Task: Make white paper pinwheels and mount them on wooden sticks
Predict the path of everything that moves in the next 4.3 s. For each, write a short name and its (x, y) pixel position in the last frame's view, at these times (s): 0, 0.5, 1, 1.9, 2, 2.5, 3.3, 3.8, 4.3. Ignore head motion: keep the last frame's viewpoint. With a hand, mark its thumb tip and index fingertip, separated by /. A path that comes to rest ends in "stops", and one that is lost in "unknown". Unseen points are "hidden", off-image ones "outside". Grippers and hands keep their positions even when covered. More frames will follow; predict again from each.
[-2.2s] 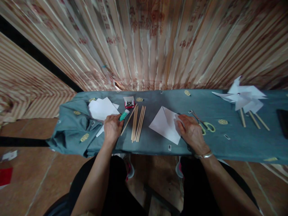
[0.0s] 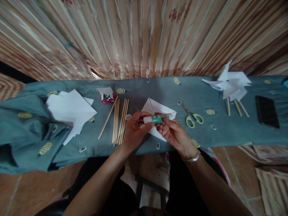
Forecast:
green and white glue stick: (157, 118) (159, 119) (159, 119) (159, 119) (159, 119) (160, 120) (168, 111) (162, 110) (161, 109)
left hand: (155, 124)/(150, 117) (156, 123)/(152, 118) (155, 124)/(151, 118) (154, 125)/(151, 119) (155, 125)/(152, 118) (157, 126)/(153, 118) (155, 133)/(157, 127) stops
right hand: (162, 118)/(158, 115) (168, 114)/(159, 115) (170, 113)/(159, 115) (171, 113)/(163, 118) (171, 112)/(164, 118) (165, 120)/(163, 119) (163, 112)/(166, 116) (157, 110)/(162, 115) (156, 109)/(160, 114)

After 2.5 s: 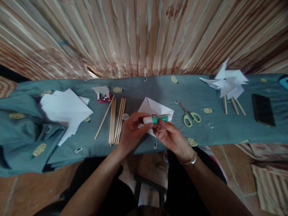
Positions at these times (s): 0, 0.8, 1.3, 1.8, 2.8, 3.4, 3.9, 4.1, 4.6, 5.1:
green and white glue stick: (157, 119) (166, 110) (160, 109) (159, 108) (162, 107) (162, 109) (160, 109) stops
left hand: (153, 125)/(150, 117) (153, 132)/(155, 126) (152, 133)/(156, 127) (152, 133)/(156, 127) (155, 134)/(158, 126) stops
right hand: (162, 119)/(160, 118) (160, 111)/(163, 115) (154, 109)/(159, 114) (153, 108)/(158, 113) (156, 109)/(161, 113) (156, 112)/(160, 116) (154, 112)/(159, 117) (154, 112)/(159, 117) (154, 112)/(157, 115) (154, 115)/(157, 117)

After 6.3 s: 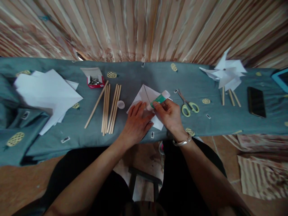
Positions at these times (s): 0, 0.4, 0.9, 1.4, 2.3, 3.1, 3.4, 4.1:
green and white glue stick: (158, 100) (173, 95) (160, 99) (154, 102) (151, 106) (149, 108) (143, 110) hidden
white glue stick cap: (121, 104) (122, 105) (123, 105) (132, 107) (132, 109) (132, 111) (129, 113) hidden
left hand: (152, 123)/(154, 115) (132, 110)/(135, 99) (121, 108)/(124, 102) (136, 112)/(133, 104) (137, 114)/(137, 105) (137, 114)/(137, 106) (135, 115)/(135, 107) unknown
right hand: (154, 102)/(157, 107) (174, 91)/(173, 96) (159, 97)/(162, 98) (155, 98)/(157, 100) (152, 106)/(154, 105) (149, 107)/(150, 106) (146, 110)/(143, 109) (158, 110)/(158, 107)

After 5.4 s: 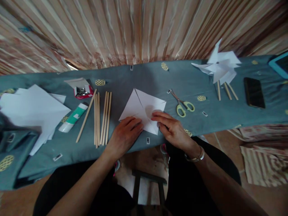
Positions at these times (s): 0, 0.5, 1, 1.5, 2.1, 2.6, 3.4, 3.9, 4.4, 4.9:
white paper square with diagonal slits: (144, 110) (141, 108) (139, 106) (139, 105) (139, 105) (138, 105) (141, 108) stops
left hand: (141, 129)/(144, 127) (140, 126)/(143, 126) (141, 126)/(145, 123) (141, 125)/(145, 122) (141, 125)/(145, 122) (141, 126)/(144, 122) (140, 124)/(143, 122) (132, 121)/(139, 116) (147, 133)/(147, 130) (147, 132)/(146, 131)
right hand: (161, 125)/(150, 121) (151, 120)/(149, 120) (148, 117)/(147, 118) (149, 117)/(145, 117) (149, 118)/(142, 113) (146, 120)/(138, 112) (158, 107)/(156, 94) (158, 108)/(161, 99) (159, 110)/(159, 100) (148, 120)/(139, 116)

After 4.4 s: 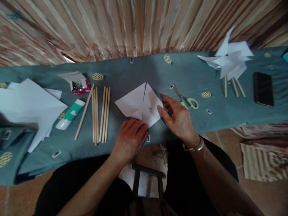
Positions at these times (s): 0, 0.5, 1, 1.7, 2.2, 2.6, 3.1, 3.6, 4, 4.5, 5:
left hand: (148, 131)/(148, 127) (147, 130)/(147, 129) (146, 129)/(146, 130) (134, 128)/(137, 126) (130, 129)/(134, 127) (133, 131)/(136, 127) (143, 135)/(147, 128) (142, 133)/(146, 127) stops
right hand: (160, 107)/(161, 96) (148, 118)/(139, 113) (144, 118)/(136, 113) (164, 120)/(151, 109) (158, 122)/(151, 113) (155, 123)/(153, 124) (149, 119)/(149, 120) (148, 118)/(149, 119) (148, 117)/(149, 118) (148, 117)/(148, 118) (148, 118)/(146, 119)

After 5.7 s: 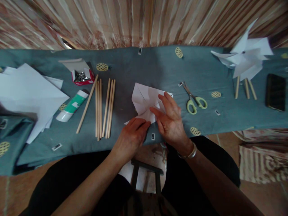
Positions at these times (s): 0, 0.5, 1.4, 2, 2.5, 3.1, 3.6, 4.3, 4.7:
white paper square with diagonal slits: (149, 104) (149, 105) (149, 105) (151, 105) (151, 107) (156, 110) (156, 109) (155, 111) (154, 110)
left hand: (147, 128)/(152, 124) (147, 128)/(151, 124) (146, 127)/(149, 125) (146, 126)/(148, 124) (136, 119)/(140, 118) (150, 130)/(150, 125) (151, 130)/(151, 129) (149, 131)/(149, 131) (149, 132)/(150, 132)
right hand: (158, 115)/(148, 111) (155, 117)/(145, 112) (152, 119)/(143, 111) (167, 106)/(161, 92) (170, 101)/(167, 90) (170, 115)/(170, 107) (170, 115)/(171, 107) (169, 126)/(166, 123) (161, 117)/(160, 116)

